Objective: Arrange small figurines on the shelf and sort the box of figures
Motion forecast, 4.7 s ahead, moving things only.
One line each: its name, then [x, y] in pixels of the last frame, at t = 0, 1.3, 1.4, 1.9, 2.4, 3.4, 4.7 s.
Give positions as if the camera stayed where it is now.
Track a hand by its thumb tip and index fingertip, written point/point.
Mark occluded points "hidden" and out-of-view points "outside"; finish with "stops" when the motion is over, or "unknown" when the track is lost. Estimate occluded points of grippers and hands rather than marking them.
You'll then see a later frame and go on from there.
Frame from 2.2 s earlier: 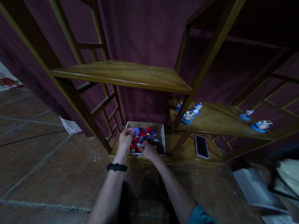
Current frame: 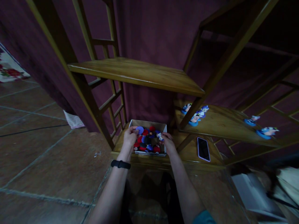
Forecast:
purple round figurine base: [140, 130] [140, 130] [140, 130] [139, 131] [137, 130] [142, 131] [145, 133]
left hand: [139, 131]/[139, 129] [140, 131]/[139, 129] [140, 131]/[139, 129] [139, 131]/[138, 129] [137, 130]/[136, 129] [141, 131]/[141, 129] [145, 134]/[146, 132]

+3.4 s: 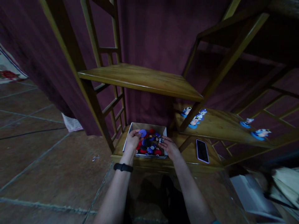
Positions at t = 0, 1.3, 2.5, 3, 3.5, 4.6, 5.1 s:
purple round figurine base: [143, 133] [146, 135] [143, 134] [142, 133] [142, 134] [145, 136] [149, 136]
left hand: [142, 133]/[142, 131] [146, 136]/[146, 134] [143, 135]/[144, 133] [142, 134]/[142, 132] [142, 134]/[142, 132] [145, 136]/[144, 135] [151, 137]/[150, 136]
right hand: [163, 140]/[163, 138] [161, 141]/[161, 136] [161, 146]/[157, 139] [160, 145]/[154, 141] [155, 150]/[151, 144] [156, 138]/[157, 137] [154, 139]/[154, 136]

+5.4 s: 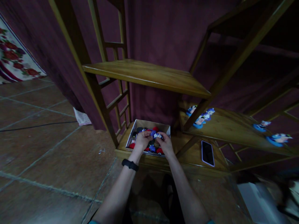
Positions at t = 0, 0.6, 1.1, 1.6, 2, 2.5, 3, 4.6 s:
purple round figurine base: [153, 134] [155, 135] [160, 135] [161, 135] [158, 136] [156, 137] [155, 140] [162, 148]
purple and white figurine: [159, 136] [161, 137] [164, 138] [165, 138] [163, 137] [162, 136] [160, 138] [167, 146]
left hand: [155, 138]/[154, 134] [152, 137]/[156, 134] [157, 141]/[162, 136] [158, 142]/[164, 138] [157, 139]/[159, 136] [156, 137]/[155, 137] [153, 138]/[155, 138] [162, 142]/[160, 146]
right hand: [157, 138]/[157, 134] [159, 138]/[158, 134] [161, 140]/[162, 135] [162, 140]/[162, 136] [162, 139]/[161, 135] [162, 137]/[162, 134] [160, 139]/[159, 136] [168, 147]/[169, 142]

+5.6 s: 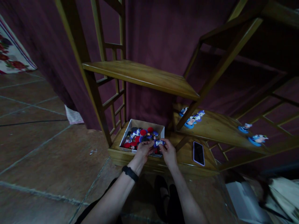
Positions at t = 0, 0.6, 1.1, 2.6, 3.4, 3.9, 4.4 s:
left hand: [156, 141]/[154, 143] [158, 143]/[156, 142] [157, 143]/[155, 142] [157, 143]/[155, 143] [154, 144]/[152, 141] [156, 143]/[155, 136] [156, 143]/[154, 139]

